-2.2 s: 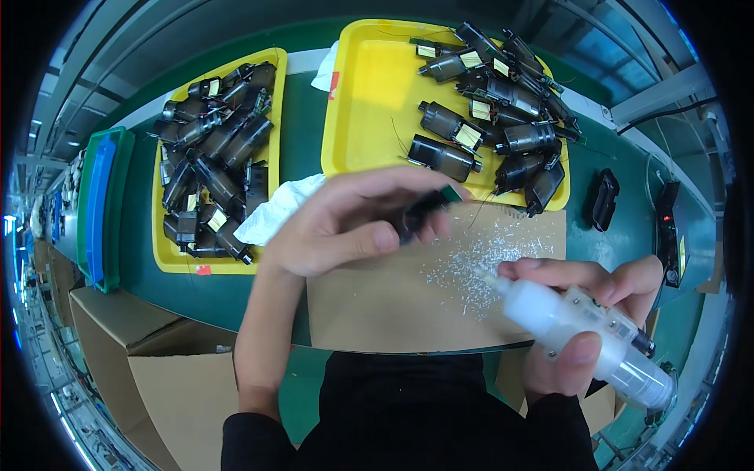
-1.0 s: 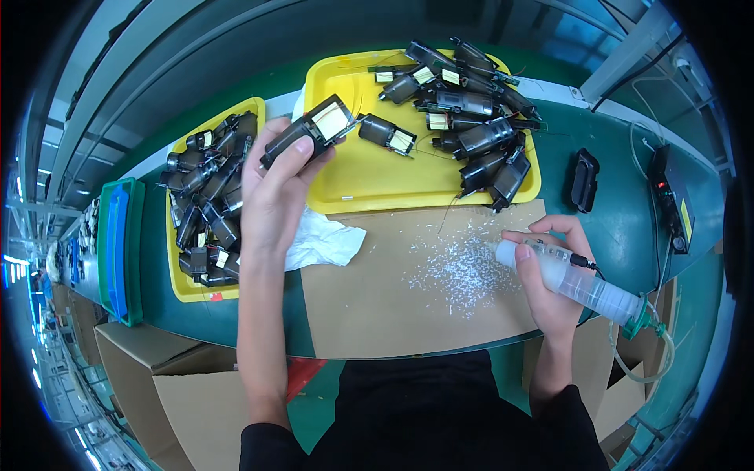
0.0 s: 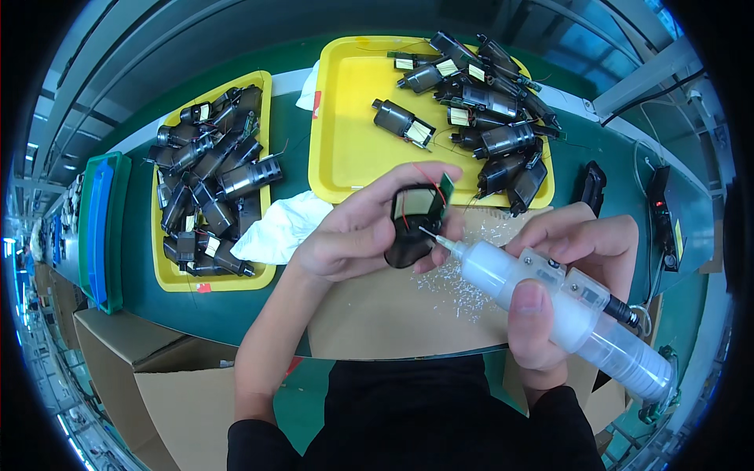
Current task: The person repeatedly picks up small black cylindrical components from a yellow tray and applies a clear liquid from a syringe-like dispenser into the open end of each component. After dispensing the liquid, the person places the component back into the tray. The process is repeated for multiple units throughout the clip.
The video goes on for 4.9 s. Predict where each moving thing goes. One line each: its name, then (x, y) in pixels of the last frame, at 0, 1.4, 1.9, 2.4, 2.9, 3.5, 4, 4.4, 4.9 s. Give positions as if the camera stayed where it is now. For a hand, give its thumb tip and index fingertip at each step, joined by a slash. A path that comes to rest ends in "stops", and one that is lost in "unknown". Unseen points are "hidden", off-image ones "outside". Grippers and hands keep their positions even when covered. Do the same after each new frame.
syringe glue dispenser: (560, 312) (552, 328) (550, 334) (549, 341) stops
black cylindrical component: (415, 224) (423, 255) (420, 260) (422, 265) (421, 265) (420, 273) stops
left hand: (383, 220)/(447, 166) (400, 289)/(458, 230) (400, 296)/(460, 235) (399, 303)/(462, 237) (399, 307)/(462, 239) (396, 311)/(462, 255) (395, 309)/(462, 259) stops
right hand: (523, 288)/(571, 240) (494, 312)/(558, 262) (492, 316)/(551, 265) (492, 325)/(554, 272) (493, 330)/(557, 276) (496, 344)/(560, 279) (490, 345)/(560, 285) (498, 343)/(559, 285) (504, 346)/(563, 286)

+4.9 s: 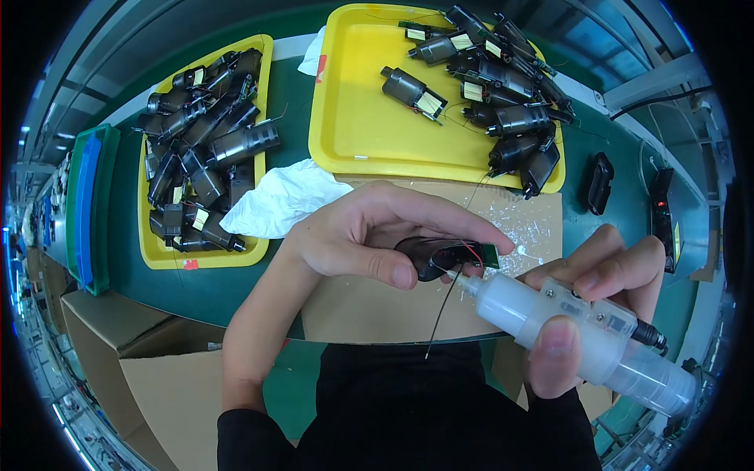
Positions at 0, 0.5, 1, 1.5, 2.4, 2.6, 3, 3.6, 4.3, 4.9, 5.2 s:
syringe glue dispenser: (583, 339) (549, 287) (560, 283) (554, 280) (572, 274) (574, 267) (549, 264) (583, 337) (569, 343) (567, 350) (565, 350)
black cylindrical component: (244, 142) (244, 142) (250, 133) (254, 158) (244, 179) stops
black cylindrical component: (436, 257) (212, 133) (223, 131) (234, 129) stops
black cylindrical component: (413, 92) (413, 92) (413, 92) (413, 92) (429, 94) (412, 72) (423, 147) (449, 230) (445, 234) stops
left hand: (413, 294)/(482, 242) (230, 155)/(238, 92) (247, 148)/(251, 107) (264, 173)/(242, 126) (410, 98)/(441, 76) (417, 92)/(426, 58) (398, 88)/(469, 109) (429, 257)/(475, 206) (432, 286)/(482, 219) (428, 290)/(477, 224) (430, 291)/(476, 224)
right hand: (540, 339)/(594, 274) (492, 257)/(521, 246) (508, 251)/(533, 244) (505, 252)/(530, 246) (528, 292)/(532, 254) (555, 273)/(537, 247) (500, 242)/(526, 230) (542, 340)/(595, 283) (500, 334)/(583, 278) (496, 339)/(588, 285) (496, 344)/(584, 284)

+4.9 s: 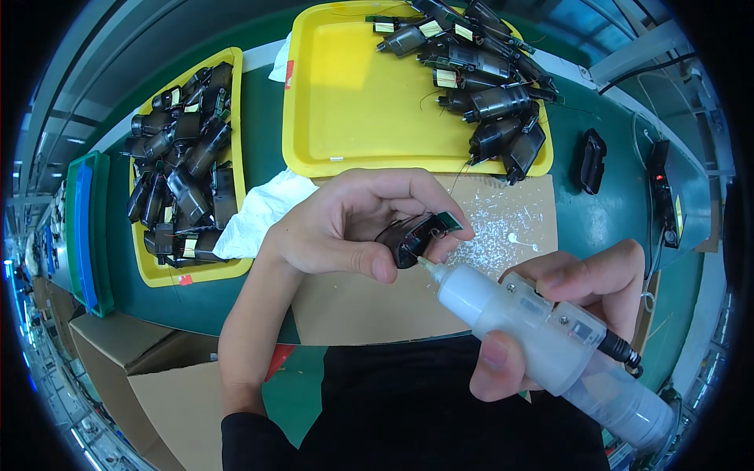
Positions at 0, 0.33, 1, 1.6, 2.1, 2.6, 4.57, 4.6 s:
syringe glue dispenser: (550, 351) (548, 350) (552, 358) (551, 356) (565, 362) (552, 274) (586, 337) (585, 337)
black cylindrical component: (411, 238) (410, 238) (403, 247) (403, 247) (381, 233) (165, 124) (159, 137) (159, 137)
black cylindrical component: (409, 38) (409, 38) (409, 38) (409, 38) (409, 38) (409, 38) (436, 237) (435, 239)
left hand: (389, 294)/(448, 218) (392, 295)/(448, 219) (383, 321)/(448, 235) (391, 315)/(449, 241) (378, 280)/(436, 212) (196, 135)/(194, 96) (398, 253)/(477, 214) (400, 255)/(475, 213)
right hand: (472, 340)/(572, 278) (472, 345)/(568, 277) (473, 349)/(571, 284) (469, 353)/(567, 283) (499, 373)/(591, 287) (494, 252)/(528, 238) (541, 343)/(594, 262) (541, 343)/(592, 262)

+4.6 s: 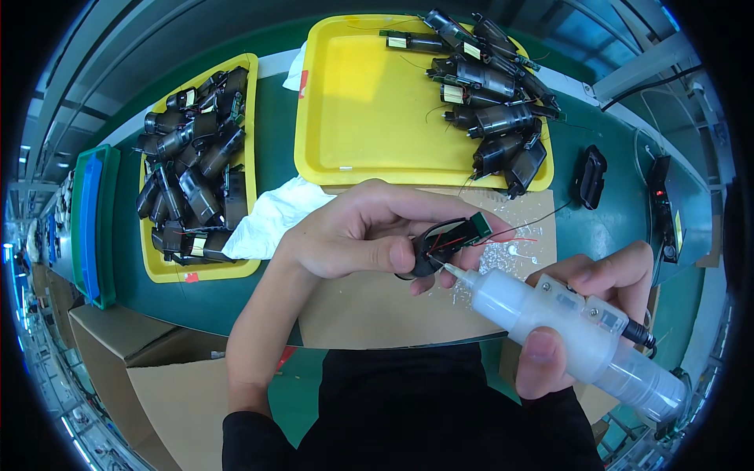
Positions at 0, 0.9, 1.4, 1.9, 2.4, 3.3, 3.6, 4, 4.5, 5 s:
syringe glue dispenser: (575, 339) (564, 355) (561, 357) (564, 364) (561, 367) (551, 293) (560, 289) (570, 304) (564, 300) (613, 350)
black cylindrical component: (438, 246) (431, 259) (426, 260) (424, 266) (424, 271) (242, 157) (221, 123) (189, 150) stops
black cylindrical component: (497, 153) (497, 153) (497, 153) (497, 153) (497, 153) (497, 153) (497, 153) (501, 147) (315, 70) (413, 176)
left hand: (408, 256)/(477, 225) (400, 304)/(476, 247) (399, 305)/(475, 250) (396, 325)/(473, 259) (390, 330)/(474, 266) (259, 173)/(267, 116) (246, 129)/(249, 91) (486, 163)/(481, 140) (282, 54)/(307, 34) (376, 113)/(453, 105)
right hand: (532, 340)/(585, 272) (502, 361)/(583, 292) (488, 373)/(581, 300) (489, 377)/(586, 303) (493, 381)/(590, 307) (489, 273)/(528, 255) (510, 265)/(539, 255) (523, 275)/(553, 265) (513, 270)/(547, 255) (582, 330)/(629, 286)

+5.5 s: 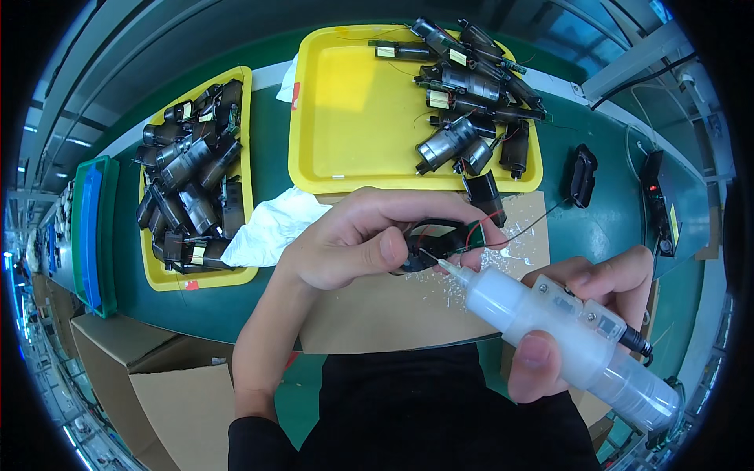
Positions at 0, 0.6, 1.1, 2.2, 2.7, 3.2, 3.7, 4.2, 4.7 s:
syringe glue dispenser: (569, 344) (563, 349) (559, 355) (556, 361) (559, 362) (552, 323) (543, 292) (554, 315) (552, 309)
black cylindrical component: (436, 244) (427, 258) (423, 264) (421, 269) (422, 269) (300, 182) (198, 122) hidden hidden
black cylindrical component: (484, 197) (484, 197) (484, 197) (484, 197) (484, 197) (484, 197) (484, 197) (490, 202) (354, 141)
left hand: (396, 247)/(472, 229) (401, 284)/(477, 250) (396, 296)/(471, 262) (396, 304)/(474, 271) (394, 301)/(471, 269) (324, 197)/(341, 147) (220, 122)/(225, 92) (483, 208)/(478, 179) (314, 99)/(356, 78)
right hand: (521, 340)/(584, 277) (504, 349)/(576, 285) (490, 363)/(574, 299) (490, 378)/(580, 305) (490, 378)/(579, 306) (494, 305)/(540, 278) (495, 272)/(524, 261) (505, 294)/(536, 279) (500, 285)/(534, 268)

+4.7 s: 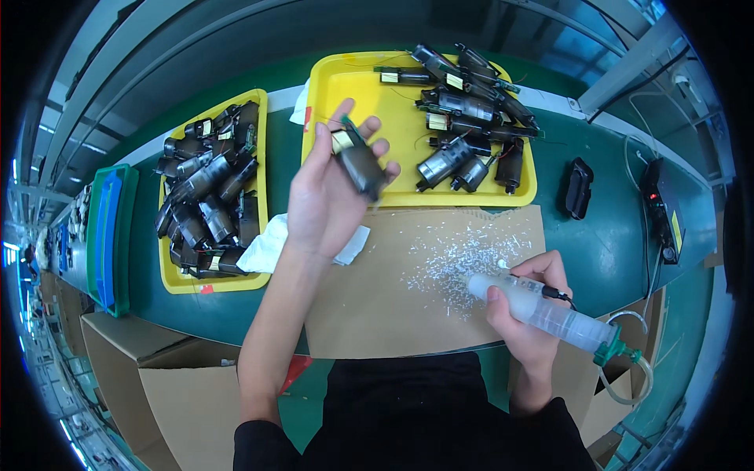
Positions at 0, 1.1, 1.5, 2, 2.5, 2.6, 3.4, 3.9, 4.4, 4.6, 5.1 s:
syringe glue dispenser: (543, 313) (527, 331) (524, 332) (525, 336) (529, 341) (527, 340) (526, 345) (551, 349) (530, 296) (539, 300) (554, 309)
black cylindrical component: (358, 161) (410, 248) (415, 252) (414, 257) (411, 261) (410, 262) (404, 264) (405, 245) (180, 159) hidden hidden
black cylindrical component: (444, 162) (444, 162) (444, 162) (444, 162) (444, 162) (444, 162) (444, 162) (444, 162) (444, 162) (444, 162) (401, 124)
left hand: (322, 124)/(360, 105) (369, 253)/(444, 235) (378, 264)/(447, 240) (390, 273)/(448, 246) (390, 277)/(446, 252) (390, 276)/(447, 253) (376, 280)/(447, 255) (400, 270)/(442, 229) (202, 149)/(197, 128) (312, 133)/(309, 111) (407, 140)/(404, 110)
right hand: (492, 290)/(525, 275) (466, 332)/(541, 272) (465, 327)/(534, 276) (468, 332)/(532, 279) (467, 340)/(539, 285) (465, 342)/(537, 286) (463, 346)/(545, 290) (509, 346)/(577, 292) (481, 278)/(508, 267) (490, 279)/(519, 268) (502, 281)/(534, 268)

